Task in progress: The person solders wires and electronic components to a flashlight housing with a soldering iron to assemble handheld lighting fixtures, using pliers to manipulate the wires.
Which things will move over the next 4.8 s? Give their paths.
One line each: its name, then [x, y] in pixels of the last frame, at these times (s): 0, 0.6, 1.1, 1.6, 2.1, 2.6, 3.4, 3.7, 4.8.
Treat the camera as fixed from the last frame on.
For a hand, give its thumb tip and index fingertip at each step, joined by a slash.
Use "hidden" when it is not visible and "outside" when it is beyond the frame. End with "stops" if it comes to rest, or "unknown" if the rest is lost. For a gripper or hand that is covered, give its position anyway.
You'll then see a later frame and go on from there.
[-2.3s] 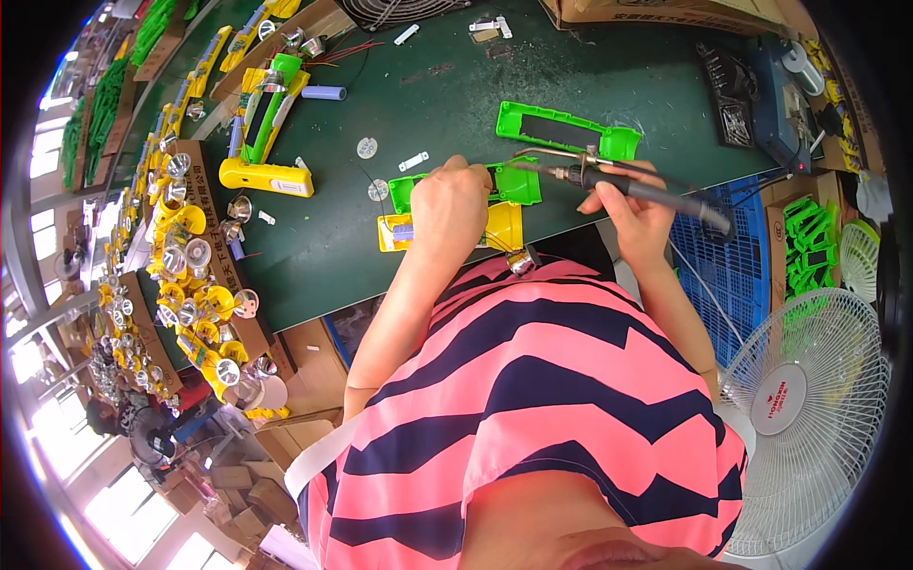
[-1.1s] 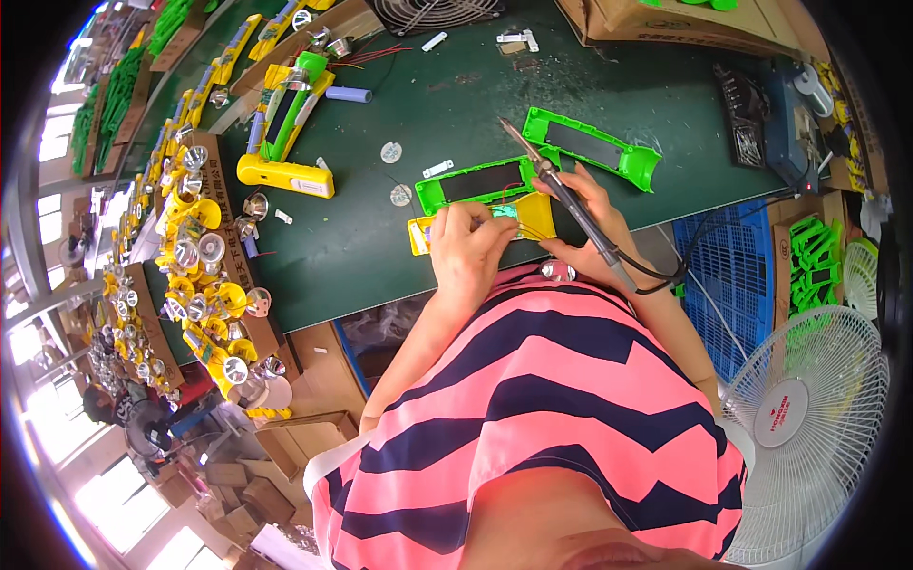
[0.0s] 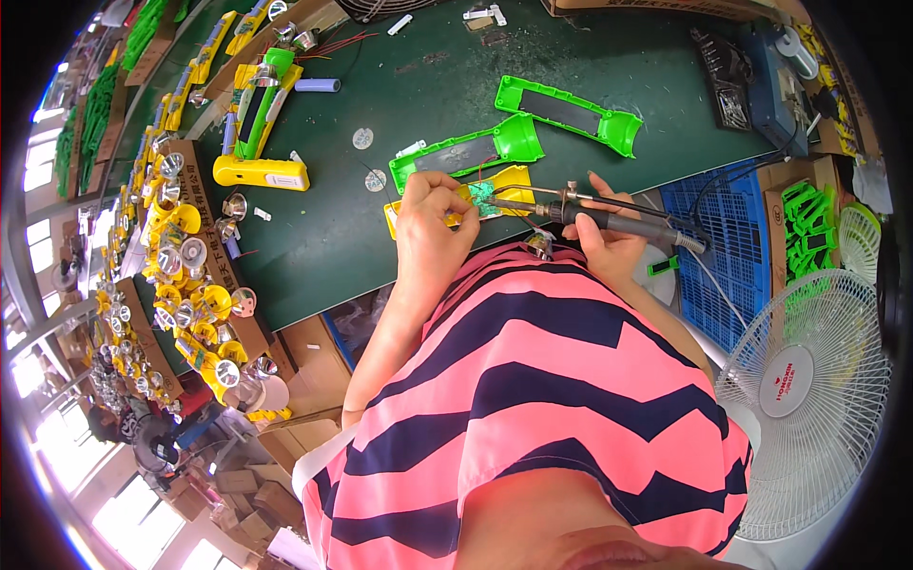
soldering iron: [596, 218] [598, 215] [613, 212] [613, 216] [605, 221] [601, 223] [612, 211] [659, 174] [637, 134]
yellow flashlight housing with circuit board: [462, 202] [462, 202] [462, 202] [462, 202] [462, 202] [462, 202] [462, 202] [462, 199] [379, 31]
green cover with solar panel: [466, 154] [466, 154] [466, 154] [466, 154] [466, 154] [466, 154] [466, 154] [466, 154] outside
left hand: [472, 211]/[465, 210] [471, 209]/[465, 206] [469, 207]/[461, 201] [376, 180]/[344, 179] [467, 229]/[473, 215] [469, 226]/[477, 214] [472, 225]/[477, 214] [472, 224]/[478, 213] [320, 83]/[255, 62]
right hand: [574, 219]/[579, 200] [576, 219]/[585, 200] [595, 215]/[607, 190] [590, 219]/[602, 196] [587, 225]/[595, 205] [583, 224]/[589, 205] [595, 213]/[601, 191] [643, 176]/[654, 153] [614, 149]/[623, 114]

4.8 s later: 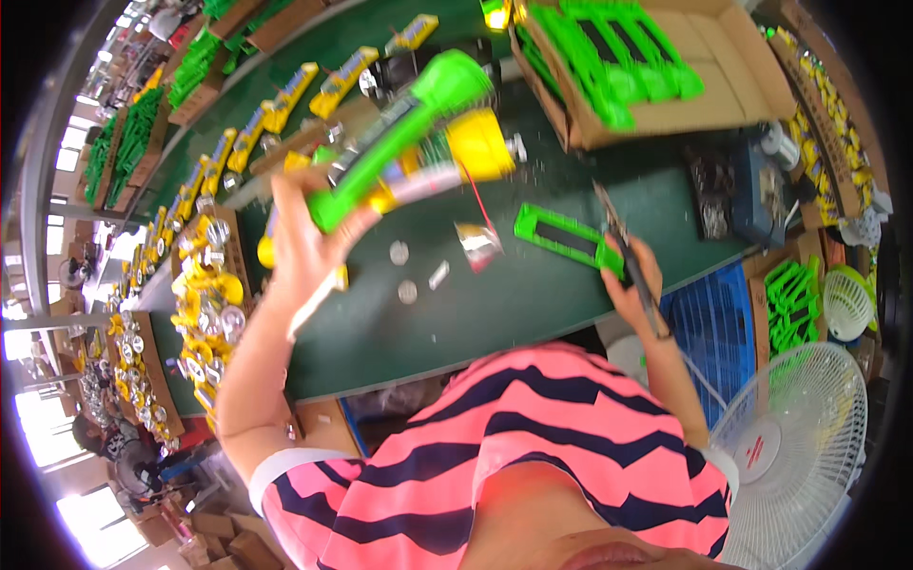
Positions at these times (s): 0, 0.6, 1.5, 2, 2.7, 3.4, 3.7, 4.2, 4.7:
soldering iron: [628, 256] [618, 282] [621, 267] [635, 284] [601, 277] [588, 315] [581, 282] stops
yellow flashlight housing with circuit board: [428, 174] [357, 46] hidden hidden hidden hidden hidden hidden hidden
green cover with solar panel: [397, 140] [341, 41] hidden hidden hidden hidden hidden hidden hidden
green cover with solar panel: [569, 239] [568, 256] [570, 246] [571, 233] [545, 244] [524, 288] stops
yellow flashlight housing with circuit board: hidden [290, 103] [275, 152] [483, 325] [489, 332] stops
left hand: [375, 212]/[321, 180] [353, 54]/[327, 53] [245, 125]/[221, 118] [446, 314]/[434, 302] [531, 323]/[534, 309] [468, 289]/[469, 283] stops
right hand: [608, 269]/[618, 239] [599, 292]/[613, 260] [602, 283]/[621, 252] [624, 276]/[628, 260] [590, 274]/[597, 252] [572, 312]/[575, 296] [575, 282]/[574, 273] [562, 286]/[561, 275] [566, 288]/[564, 277]

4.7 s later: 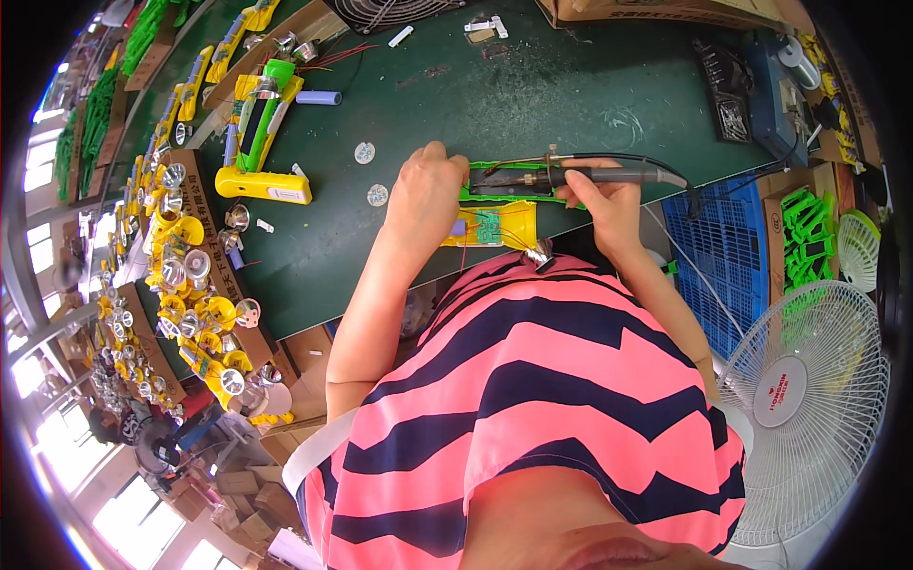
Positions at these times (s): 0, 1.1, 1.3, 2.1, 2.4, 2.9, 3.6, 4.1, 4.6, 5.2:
soldering iron: [578, 177] [612, 185] [616, 186] [621, 174] [602, 160] [600, 165] [536, 213] [557, 183] [596, 207] [613, 224]
green cover with solar panel: [516, 181] [520, 183] [520, 181] [480, 151] stops
yellow flashlight housing with circuit board: [474, 227] [474, 227] [474, 227] [474, 227] [474, 227] [474, 227] [470, 229] [483, 203] stops
left hand: [454, 181]/[457, 179] [472, 173]/[474, 165] [505, 223]/[522, 208] [488, 187]/[490, 185] [486, 185]/[488, 185] unknown
right hand: [565, 179]/[563, 168] [580, 215]/[581, 175] [580, 215]/[580, 173] [598, 181]/[601, 164] [585, 166]/[582, 153] [581, 171]/[580, 161] [520, 258]/[526, 189] [537, 224]/[540, 156] [573, 219]/[573, 187] [596, 223]/[602, 208]

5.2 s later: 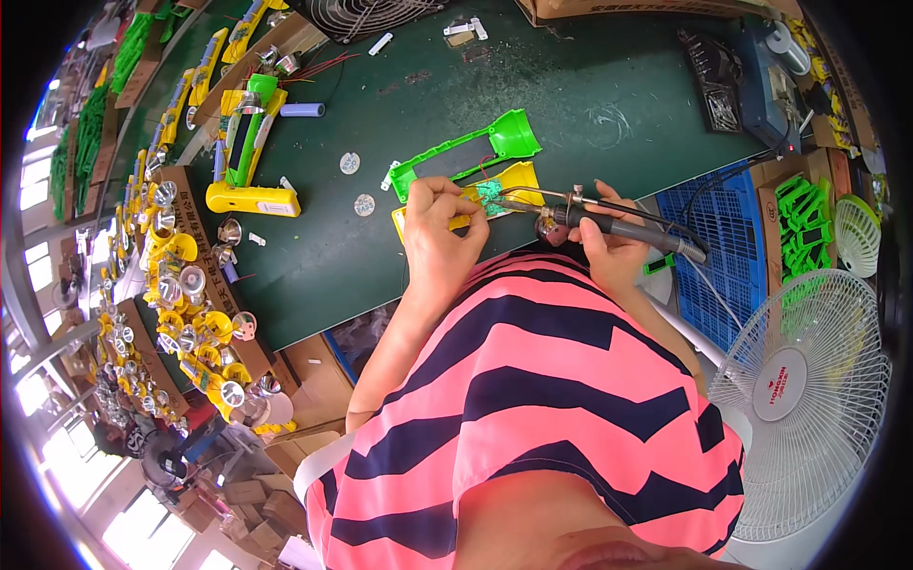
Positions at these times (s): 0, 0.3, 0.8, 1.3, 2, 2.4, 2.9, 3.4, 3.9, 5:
soldering iron: [602, 222] [599, 220] [604, 221] [610, 222] [610, 223] [610, 221] [607, 218] [604, 219] [666, 189] [714, 160]
green cover with solar panel: [464, 154] [464, 154] [464, 154] [464, 154] [464, 154] [464, 154] [464, 154] [464, 154] [464, 154] outside
yellow flashlight housing with circuit board: [469, 202] [469, 202] [469, 202] [469, 202] [469, 202] [469, 202] [469, 202] [469, 202] [475, 197] outside
left hand: [476, 215]/[472, 211] [478, 216]/[472, 211] [475, 214]/[469, 209] [459, 223]/[450, 231] [476, 220]/[484, 207] [478, 226]/[489, 210] [477, 223]/[488, 209] [478, 229]/[488, 215] [500, 226]/[495, 220] [288, 60]/[241, 47]

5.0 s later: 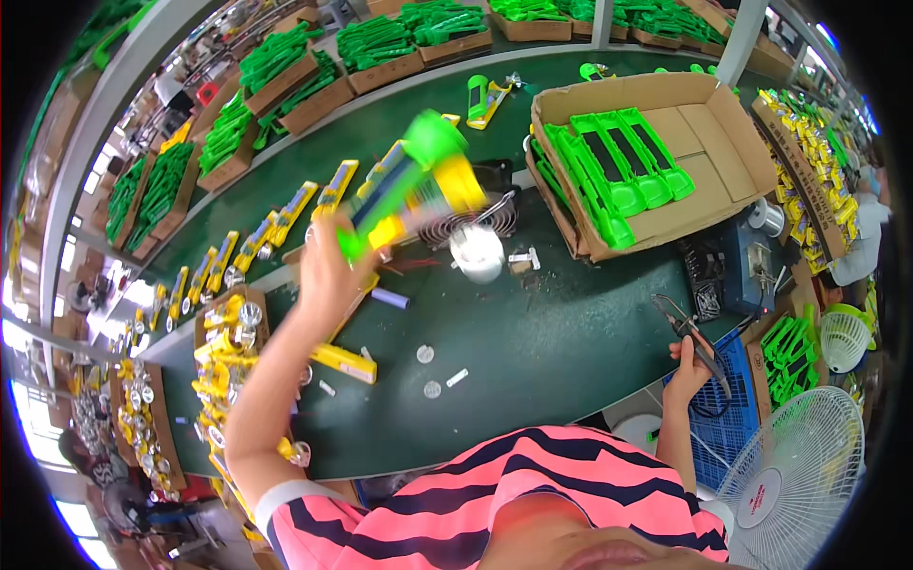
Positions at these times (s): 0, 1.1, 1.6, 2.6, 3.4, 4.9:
soldering iron: [696, 342] [697, 163] [701, 153] [626, 364] [575, 398] [571, 377]
green cover with solar panel: [395, 182] [385, 132] [402, 134] [402, 134] [402, 134] hidden
yellow flashlight housing with circuit board: [418, 211] [400, 137] [414, 147] [414, 147] [414, 147] hidden
yellow flashlight housing with circuit board: hidden hidden [362, 306] [512, 419] [502, 427] [502, 427]
green cover with solar panel: [653, 154] [650, 152] [646, 121] [579, 339] [521, 389] [524, 391]
green cover with solar panel: [629, 158] [629, 158] [638, 122] [599, 316] stops
left hand: [391, 256]/[359, 232] [404, 164]/[400, 133] [316, 275]/[305, 266] [503, 435]/[506, 428] [486, 395]/[486, 386] [481, 391]/[483, 393]
right hand: [686, 340]/[691, 330] [668, 185]/[687, 134] [664, 162]/[671, 135] [619, 372]/[626, 361] [566, 407]/[565, 387] [556, 386]/[556, 375]

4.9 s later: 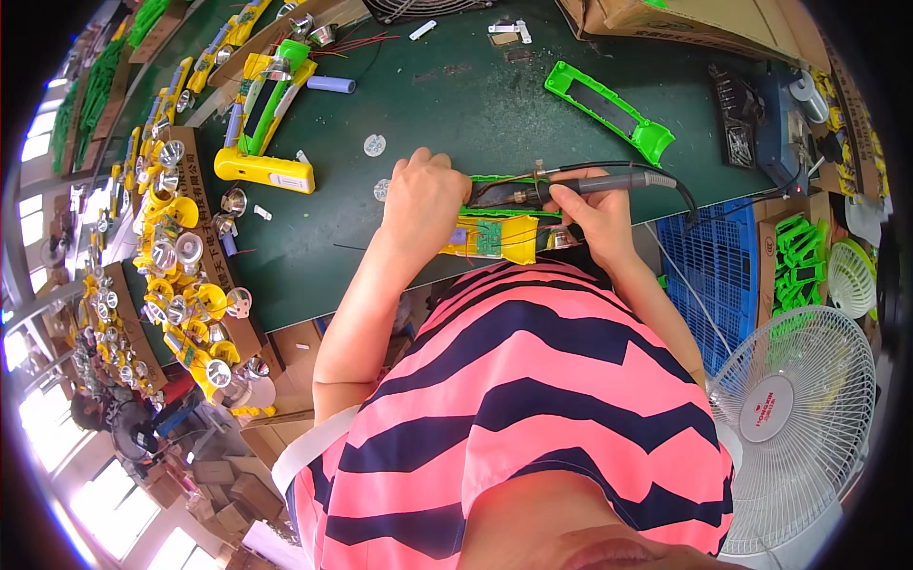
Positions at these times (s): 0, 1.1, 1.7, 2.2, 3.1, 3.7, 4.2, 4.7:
soldering iron: [573, 185] [603, 202] [590, 193] [619, 193] [619, 194] [564, 209] [587, 195] [573, 179]
yellow flashlight housing with circuit board: [476, 238] [476, 238] [476, 238] [476, 238] [476, 238] [476, 238] [476, 238] [475, 203]
green cover with solar panel: [511, 197] [516, 196] [503, 191] [489, 182] stops
left hand: [454, 195]/[457, 198] [448, 190]/[451, 192] [502, 228]/[510, 221] [502, 202]/[507, 199] [500, 197]/[501, 198] [491, 195]/[495, 193] [516, 204]/[518, 182] [498, 227]/[499, 218]
right hand: [554, 194]/[554, 182] [577, 227]/[585, 186] [569, 222]/[572, 180] [593, 201]/[604, 177] [599, 199]/[599, 184] [541, 250]/[559, 191] [545, 241]/[573, 172] [553, 220]/[563, 164]

